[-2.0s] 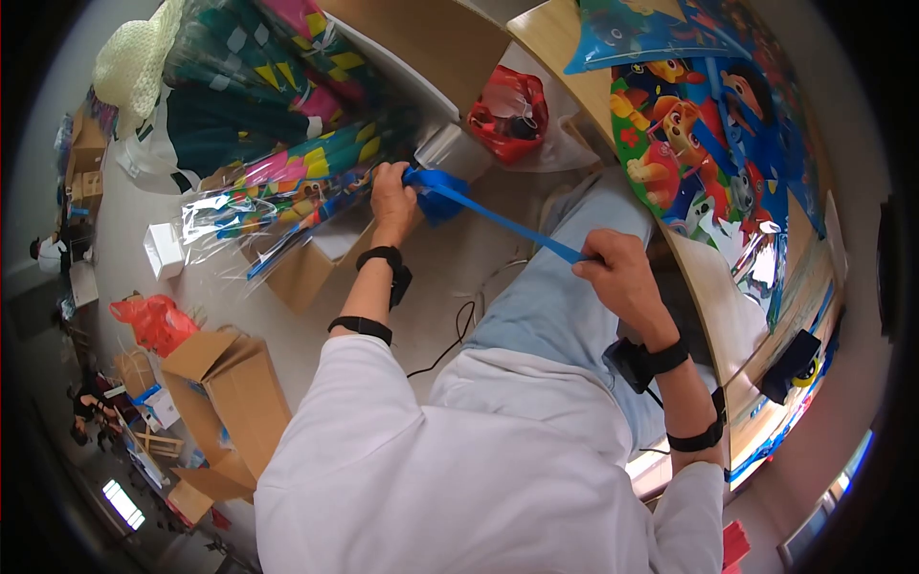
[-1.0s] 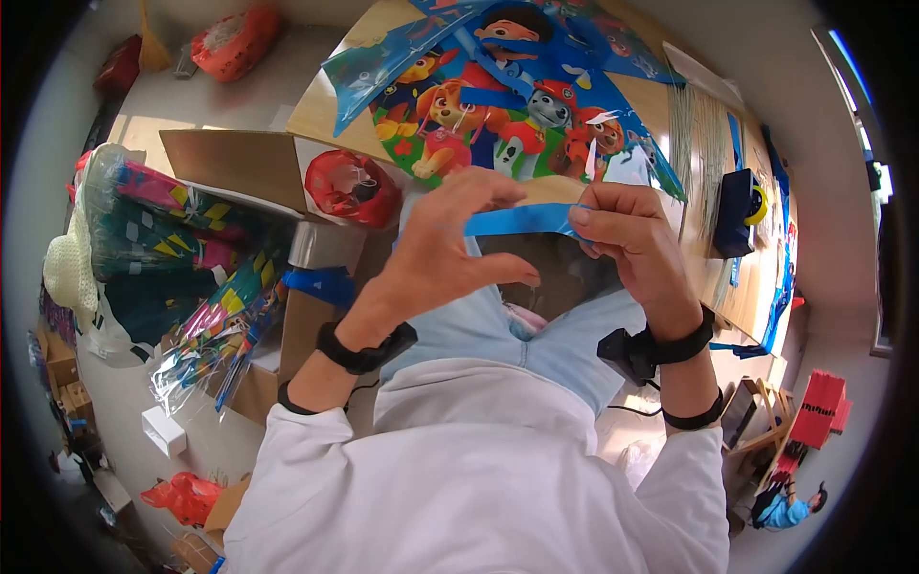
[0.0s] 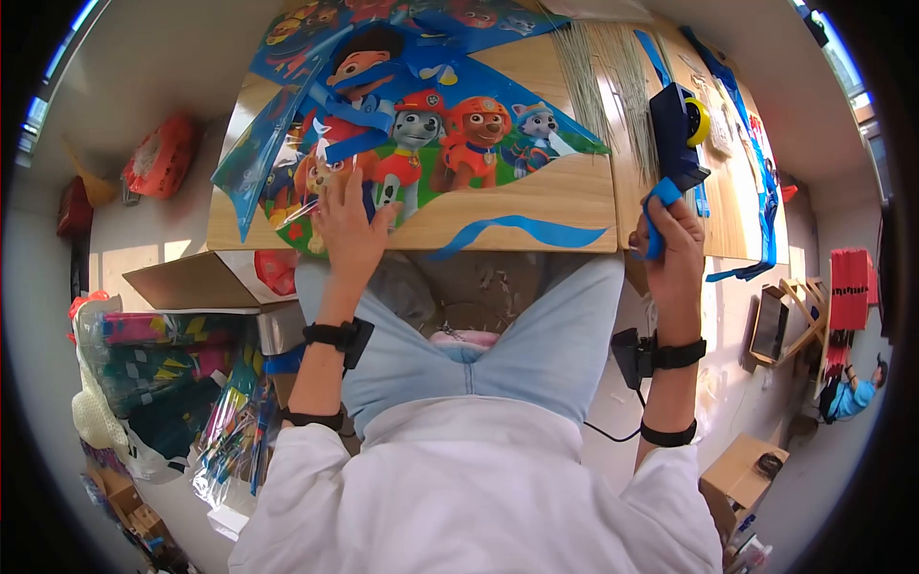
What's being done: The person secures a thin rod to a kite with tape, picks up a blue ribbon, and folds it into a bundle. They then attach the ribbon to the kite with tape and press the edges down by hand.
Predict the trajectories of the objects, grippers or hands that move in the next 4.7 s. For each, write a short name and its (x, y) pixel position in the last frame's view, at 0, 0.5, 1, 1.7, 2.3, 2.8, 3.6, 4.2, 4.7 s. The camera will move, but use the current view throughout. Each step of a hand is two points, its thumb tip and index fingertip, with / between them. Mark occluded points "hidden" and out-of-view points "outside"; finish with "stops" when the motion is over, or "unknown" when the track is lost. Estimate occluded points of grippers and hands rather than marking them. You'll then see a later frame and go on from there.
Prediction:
blue cartoon-print kite: (395, 115) (368, 116) (385, 112) (372, 116) (365, 109) stops
blue ribbon strip: (553, 232) (531, 274) (521, 237) (541, 230) (519, 249) (525, 251) (526, 250) (521, 242) (527, 247)
left hand: (389, 206)/(356, 171) (329, 188)/(307, 151) (498, 200)/(495, 188) (442, 196)/(417, 159) (513, 251)/(513, 220) (520, 243)/(517, 212) stops
right hand: (656, 202)/(647, 199) (528, 253)/(528, 261) (523, 266)/(524, 275) (545, 250)/(545, 264) (517, 259)/(516, 271) (522, 254)/(522, 266) (520, 253)/(518, 263) (580, 221)/(585, 211) (709, 154)/(707, 160)

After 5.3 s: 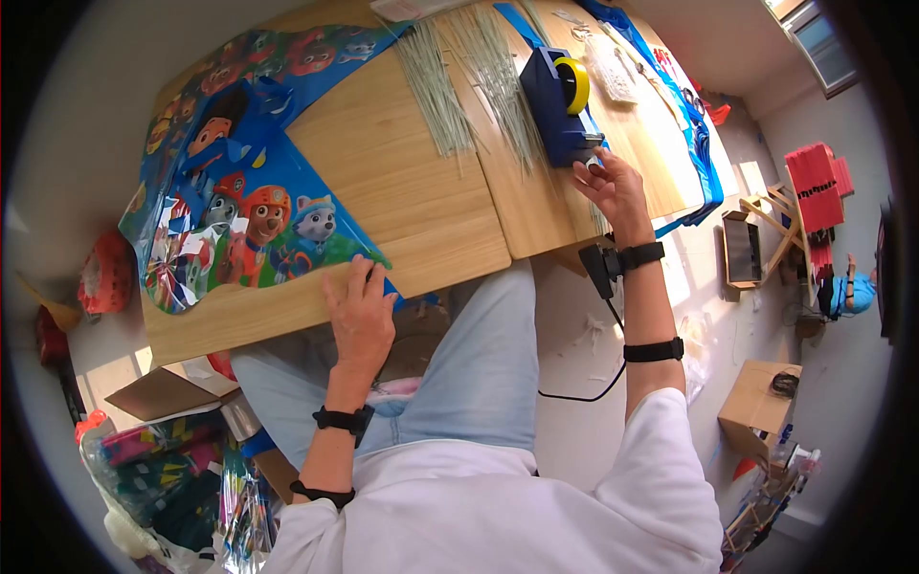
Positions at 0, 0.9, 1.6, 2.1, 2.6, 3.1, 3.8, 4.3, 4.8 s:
blue cartoon-print kite: (237, 172) (237, 172) (237, 172) (237, 172) (237, 172) (237, 172) (237, 172) (234, 209) (281, 171)
blue ribbon strip: (396, 298) (396, 301) (343, 264) (343, 267) (343, 265) (341, 261) (345, 262) (395, 253) (459, 242)
left hand: (390, 298)/(380, 270) (392, 299)/(381, 270) (397, 300)/(372, 271) (395, 301)/(370, 272) (395, 300)/(368, 271) (397, 301)/(372, 272) (397, 299)/(374, 272) (389, 301)/(375, 273) (271, 305)/(237, 280)
right hand: (602, 151)/(596, 158) (590, 157)/(588, 157) (356, 223)/(354, 228) (344, 242)/(341, 246) (337, 244)/(336, 246) (343, 242)/(338, 244) (352, 248)/(366, 227) (345, 238)/(362, 222) (481, 67)/(478, 61)

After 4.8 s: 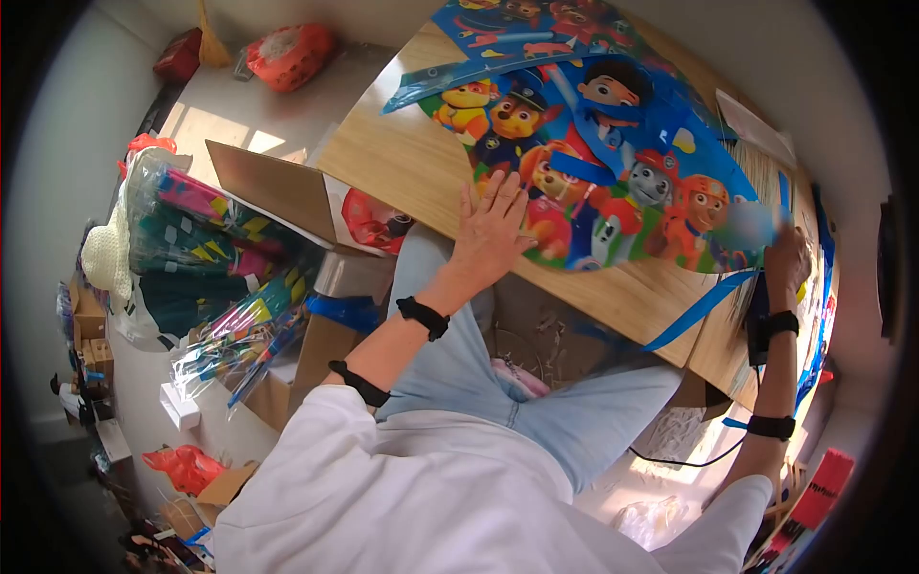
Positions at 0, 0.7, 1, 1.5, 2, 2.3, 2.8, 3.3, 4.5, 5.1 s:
blue cartoon-print kite: (603, 151) (653, 193) (651, 197) (640, 193) (645, 169) (632, 174) (615, 176) (614, 178) (645, 193) (645, 193)
blue ribbon strip: hidden hidden hidden hidden hidden hidden hidden (306, 301) (255, 205) (555, 310)
left hand: (530, 242)/(525, 196) (568, 287)/(578, 247) (541, 251)/(556, 223) (428, 182)/(421, 165) (386, 207)/(378, 193) (321, 319)/(316, 320) (321, 305)/(318, 310) (304, 305)/(298, 304) (284, 238)/(278, 212) (529, 285)/(545, 311)
right hand: (782, 243)/(782, 237) (618, 256)/(634, 224) (624, 256)/(637, 224) (623, 257)/(635, 223) (649, 236)/(658, 208) (624, 244)/(629, 239) (574, 251)/(579, 249) (555, 257)/(559, 257) (425, 293)/(430, 252) (553, 320)/(548, 322)

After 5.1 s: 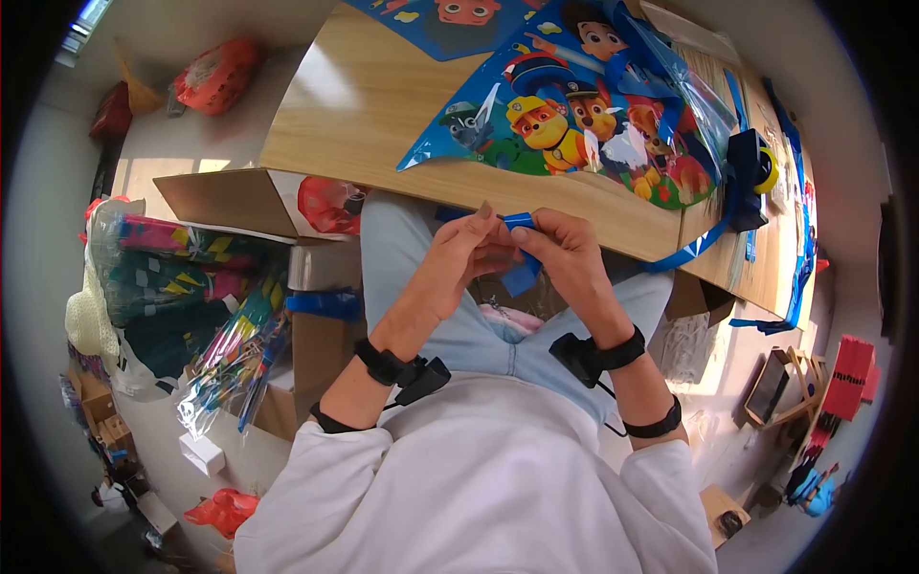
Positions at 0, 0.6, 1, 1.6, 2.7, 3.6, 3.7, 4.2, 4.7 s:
blue ribbon strip: (517, 225) (528, 208) (519, 200) (570, 124) (545, 167) (559, 164) (562, 167) (581, 233) (521, 207)
left hand: (483, 206)/(508, 231) (522, 219)/(510, 197) (521, 224)/(512, 199) (501, 220)/(505, 218) (527, 237)/(521, 221) (528, 240)/(524, 226) (529, 212)/(522, 201) (556, 277)/(560, 254) (539, 190)/(525, 171)
right hand: (517, 235)/(513, 240) (532, 217)/(525, 221) (525, 202)/(521, 207) (655, 29)/(645, 22) (532, 206)/(540, 225) (536, 214)/(538, 223) (527, 244)/(535, 251) (595, 176)/(577, 185) (544, 237)/(550, 241)

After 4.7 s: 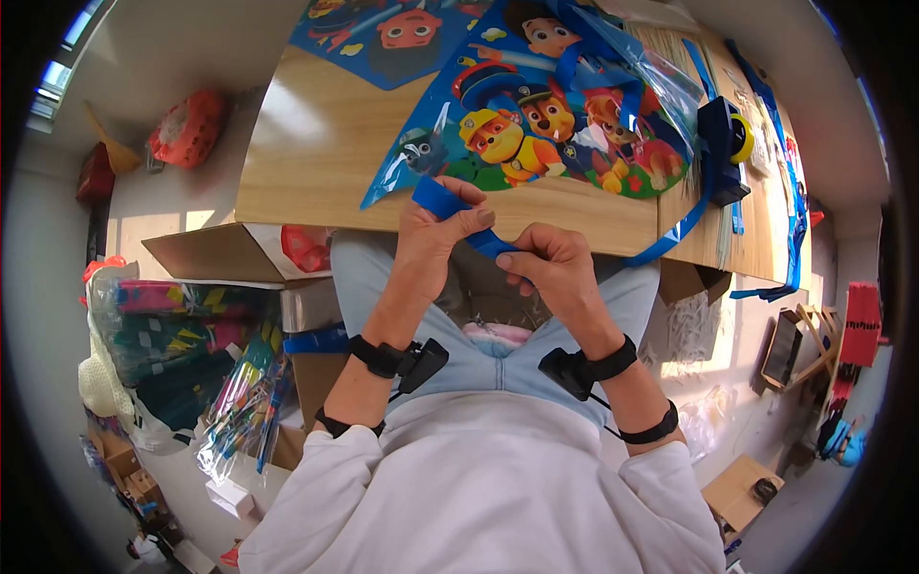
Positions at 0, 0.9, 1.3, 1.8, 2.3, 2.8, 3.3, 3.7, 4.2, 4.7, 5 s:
blue ribbon strip: (474, 232) (471, 234) (472, 220) (470, 246) (471, 248) (467, 239) (463, 225) (453, 208) (432, 185) (417, 165) (410, 160)
left hand: (488, 213)/(473, 195) (468, 206)/(455, 197) (458, 194)/(456, 188) (467, 212)/(462, 199) (473, 212)/(465, 202) (463, 203)/(451, 200) (451, 189)/(437, 197) (436, 176)/(428, 174) (410, 154)/(404, 145) (381, 151)/(374, 144) (376, 156)/(367, 139)
right hand: (503, 259)/(510, 261) (495, 258)/(512, 259) (491, 247)/(514, 248) (488, 242)/(494, 242) (482, 240)/(502, 242) (485, 238)/(496, 237) (485, 211)/(481, 216) (478, 214)/(486, 219) (476, 196)/(481, 204) (473, 178)/(476, 180) (466, 166)/(470, 170)

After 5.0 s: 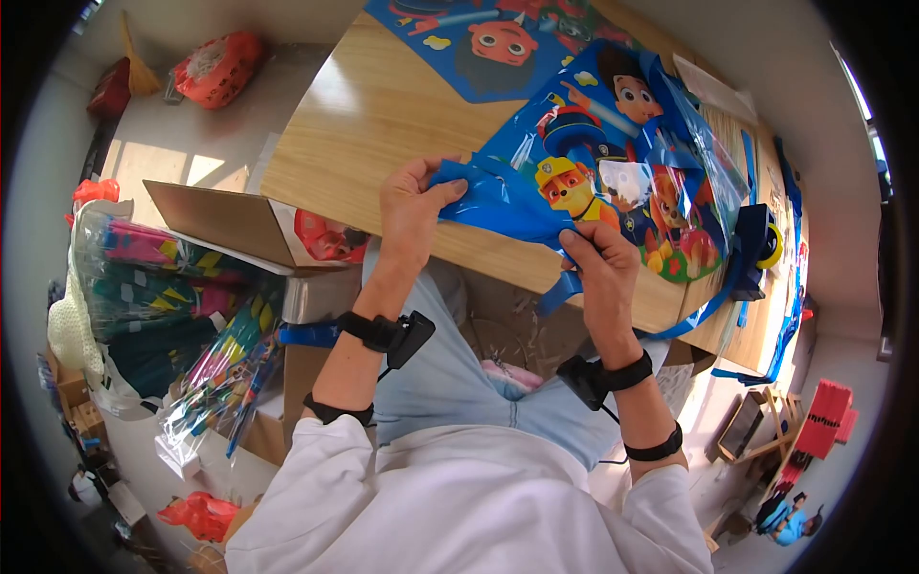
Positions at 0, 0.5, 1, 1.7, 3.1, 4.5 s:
blue ribbon strip: (505, 205) (501, 214) (518, 241) (564, 295) (619, 186) (478, 336)
left hand: (467, 186)/(458, 161) (448, 173)/(435, 159) (460, 227)/(465, 203) (535, 253)/(552, 235) (414, 153)/(409, 131) (473, 302)/(484, 278)
right hand: (565, 233)/(565, 236) (559, 223)/(558, 226) (574, 245)/(576, 241) (609, 315)/(610, 301) (683, 194)/(679, 186) (479, 366)/(483, 367)

